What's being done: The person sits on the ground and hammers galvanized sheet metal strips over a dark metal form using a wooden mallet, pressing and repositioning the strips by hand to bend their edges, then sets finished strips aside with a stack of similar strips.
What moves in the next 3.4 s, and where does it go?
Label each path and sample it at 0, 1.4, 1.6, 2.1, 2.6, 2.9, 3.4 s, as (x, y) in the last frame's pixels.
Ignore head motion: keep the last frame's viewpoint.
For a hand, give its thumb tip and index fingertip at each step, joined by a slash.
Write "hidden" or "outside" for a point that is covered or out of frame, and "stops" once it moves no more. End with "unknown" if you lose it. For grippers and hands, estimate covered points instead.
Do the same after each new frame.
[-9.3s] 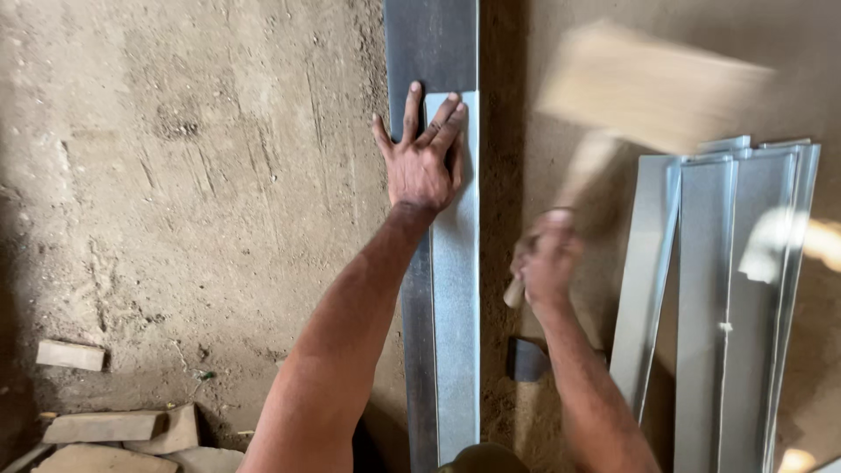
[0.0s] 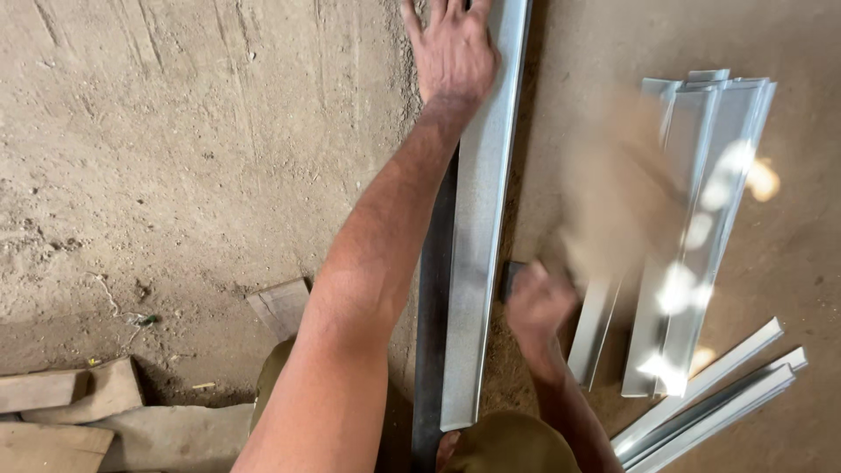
wooden mallet: (615, 197) (745, 142) (771, 29) outside (496, 369) (495, 391) (495, 391)
wide steel chisel: (514, 280) (514, 280) (514, 280) (514, 280) (514, 280) (532, 275) (515, 301)
galvanized sheet metal strip: (484, 197) (482, 187) (481, 185) (480, 195) (467, 224) (466, 234) (458, 236)
left hand: (471, 23)/outside (470, 28)/outside (471, 25)/outside (477, 19)/outside (511, 69)/(475, 2) (484, 276)/(431, 225) (472, 255)/(460, 221)
right hand: (534, 255)/(522, 272) (568, 208)/(546, 230) (586, 197)/(557, 202) (570, 181)/(553, 195) (504, 393)/(510, 387) (549, 283)/(564, 252) (511, 327)/(527, 309)

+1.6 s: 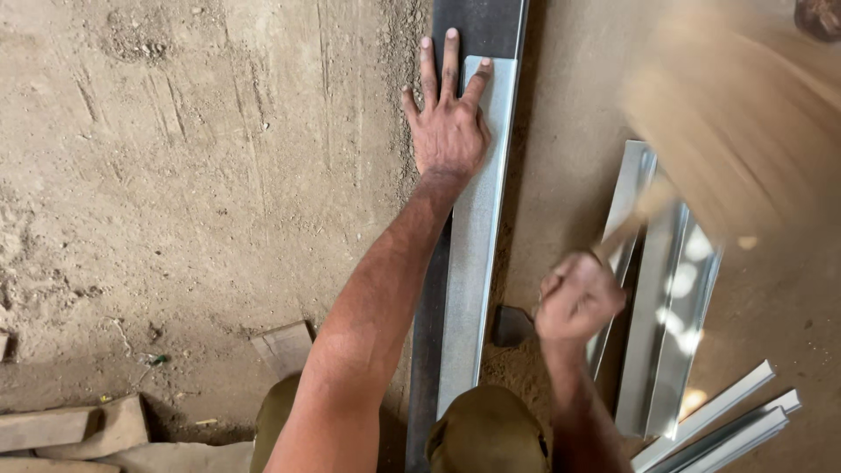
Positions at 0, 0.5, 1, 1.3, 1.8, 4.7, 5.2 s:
wooden mallet: (723, 138) (601, 84) (489, 405) (485, 425) stops
wide steel chisel: (514, 326) (514, 326) (514, 326) (525, 320) (509, 344) outside outside
galvanized sheet metal strip: (474, 239) (473, 249) (462, 274) (459, 285) (451, 288) hidden hidden
left hand: (466, 98)/(486, 61) (471, 95)/(488, 55) (501, 141)/(468, 85) (477, 323)/(426, 278) (465, 306)/(454, 275) unknown
right hand: (569, 261)/(544, 262) (557, 240)/(542, 251) (498, 431)/(504, 425) (541, 326)/(555, 297) (505, 366)/(521, 349) outside outside

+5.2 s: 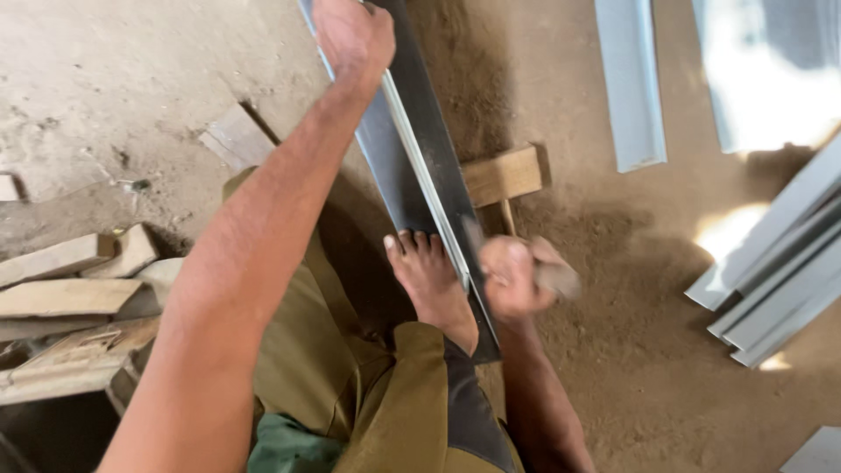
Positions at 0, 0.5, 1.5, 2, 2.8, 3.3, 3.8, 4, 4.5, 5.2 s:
wide steel chisel: (519, 265) (518, 289) (492, 267) (483, 259) (503, 263) (532, 262) (478, 228) (481, 232) (501, 195) (483, 133)
galvanized sheet metal strip: hidden hidden (408, 129) (404, 126) (409, 136) (426, 179) (428, 195) (426, 195) (418, 178) (410, 172)
right hand: (515, 257)/(519, 273) (506, 271)/(510, 284) (491, 238)/(493, 252) (465, 240)/(473, 261) (506, 243)/(510, 266) (516, 256)/(524, 267) (470, 220)/(476, 233) (466, 221)/(474, 240) (488, 182)/(494, 186) (467, 100)/(469, 132)

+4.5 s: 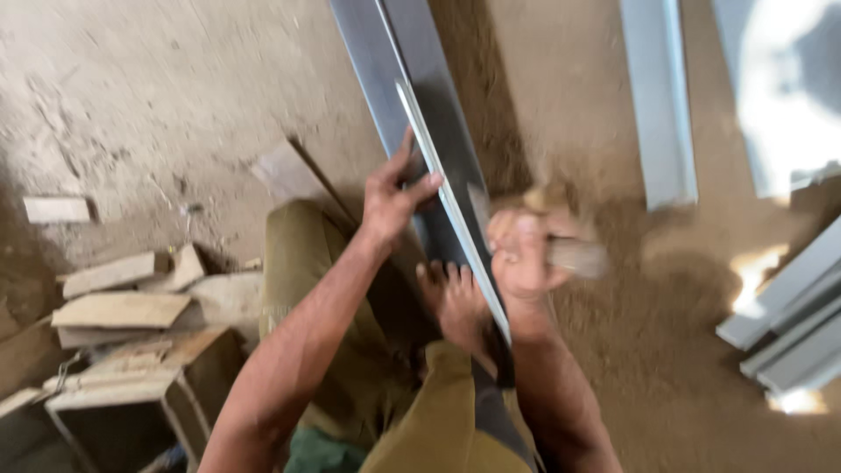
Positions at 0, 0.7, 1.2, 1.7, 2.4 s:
wide steel chisel: (539, 243) (523, 185) (471, 108) (458, 85) (535, 32)
galvanized sheet metal strip: (453, 213) (445, 205) (445, 205) (445, 208) (486, 216)
thin metal rod: (390, 37) (380, 31) outside (369, 11) outside
left hand: (442, 179)/(415, 127) (433, 178)/(408, 132) (433, 177)/(409, 128) (429, 172)/(405, 126) (475, 150)/(409, 98)
right hand: (525, 227)/(531, 231) (507, 152)/(508, 179) (467, 92)/(481, 114) (441, 31)/(453, 62) (519, 301)/(544, 267)

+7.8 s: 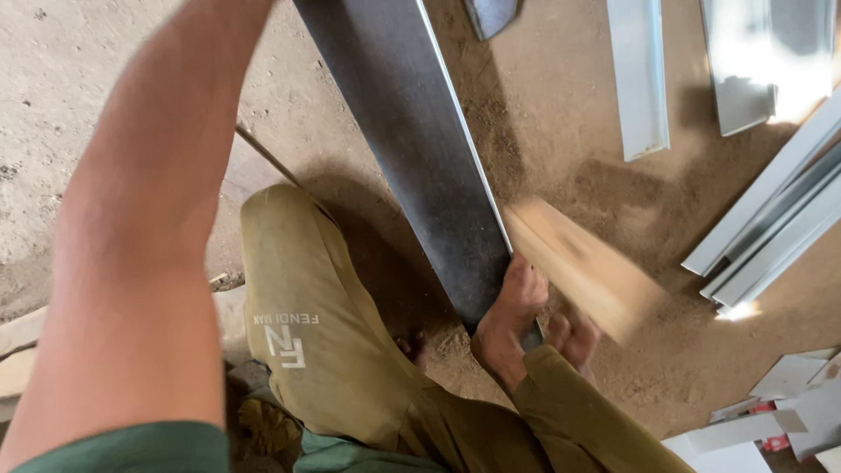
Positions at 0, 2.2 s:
wooden mallet: (581, 272) outside
right hand: (573, 304)/(566, 323) (533, 64)/(541, 111)

